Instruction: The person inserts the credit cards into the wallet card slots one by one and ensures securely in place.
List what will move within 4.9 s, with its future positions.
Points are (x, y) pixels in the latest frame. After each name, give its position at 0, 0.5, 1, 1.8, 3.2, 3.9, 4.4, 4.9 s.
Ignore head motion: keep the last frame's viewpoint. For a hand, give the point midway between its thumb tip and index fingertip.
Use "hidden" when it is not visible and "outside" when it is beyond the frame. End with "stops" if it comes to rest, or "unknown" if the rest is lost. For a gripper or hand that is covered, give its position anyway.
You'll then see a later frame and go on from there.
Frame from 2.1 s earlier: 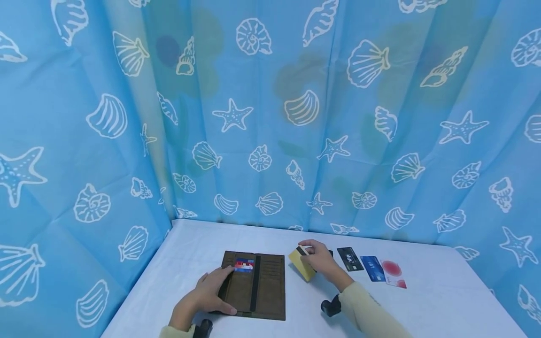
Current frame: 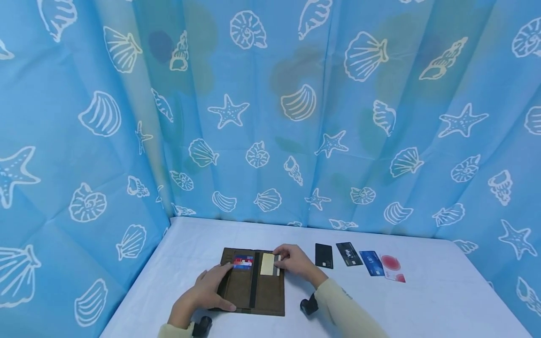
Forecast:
right hand: (278, 255) (277, 260) (277, 263) (279, 267) (287, 260) (315, 248) (322, 241) (321, 244)

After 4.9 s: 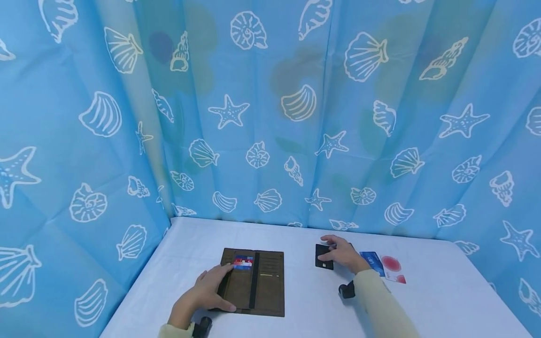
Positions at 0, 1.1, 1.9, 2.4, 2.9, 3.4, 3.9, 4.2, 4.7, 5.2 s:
plain black card: (324, 256) (320, 267) (324, 258) (319, 256) (310, 252) (303, 252) (292, 250) (286, 249) (274, 253) (269, 256)
right hand: (321, 245) (319, 253) (323, 246) (322, 243) (313, 240) (306, 239) (296, 237) (289, 237) (278, 240) (274, 244)

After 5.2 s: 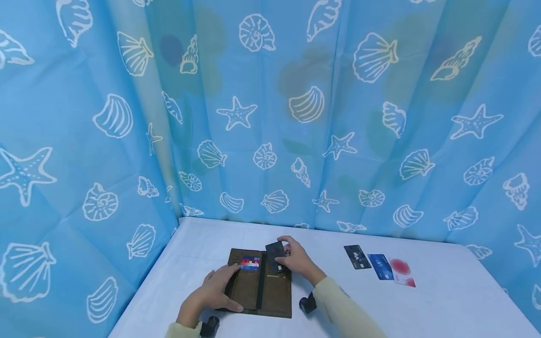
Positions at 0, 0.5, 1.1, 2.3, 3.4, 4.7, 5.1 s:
plain black card: (276, 257) (275, 259) (276, 262) (275, 268) stops
right hand: (280, 246) (279, 249) (283, 256) (280, 269) (281, 271) (297, 261) (325, 256)

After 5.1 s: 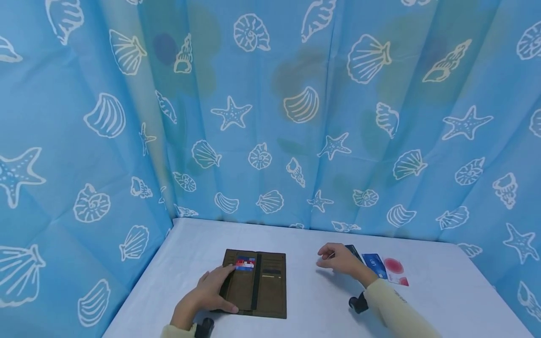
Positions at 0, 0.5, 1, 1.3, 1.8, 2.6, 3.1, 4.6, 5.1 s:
black VIP card: (353, 253) (350, 257) (350, 257) (345, 256) (338, 257) (328, 263) (319, 268) (282, 251) (276, 251)
right hand: (319, 256) (345, 251) (351, 246) (347, 248) (342, 254) (329, 256) (316, 255) (286, 238) (281, 239)

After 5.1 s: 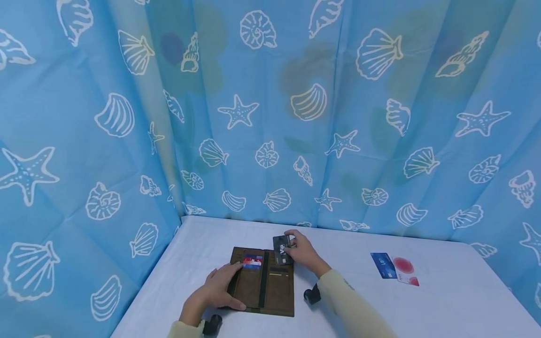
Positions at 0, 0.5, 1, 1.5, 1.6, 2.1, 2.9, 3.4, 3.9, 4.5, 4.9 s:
black VIP card: (283, 250) (283, 248) (280, 254) (280, 256) (280, 257) (278, 261) (277, 263) (277, 265) stops
right hand: (288, 238) (288, 235) (286, 242) (285, 245) (285, 247) (283, 253) (283, 259) (282, 263) (282, 266) stops

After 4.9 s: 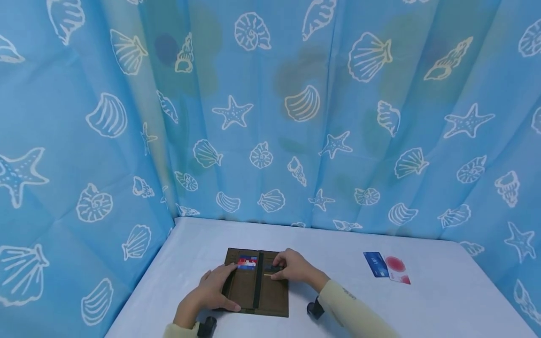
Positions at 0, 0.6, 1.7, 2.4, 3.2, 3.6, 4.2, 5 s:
blue card: (377, 265) (377, 265) (377, 265) (377, 265) (379, 265) (357, 263) (350, 267) (345, 266)
right hand: (277, 268) (277, 268) (330, 248) (361, 245) (373, 254) (360, 257) (350, 263) (341, 256)

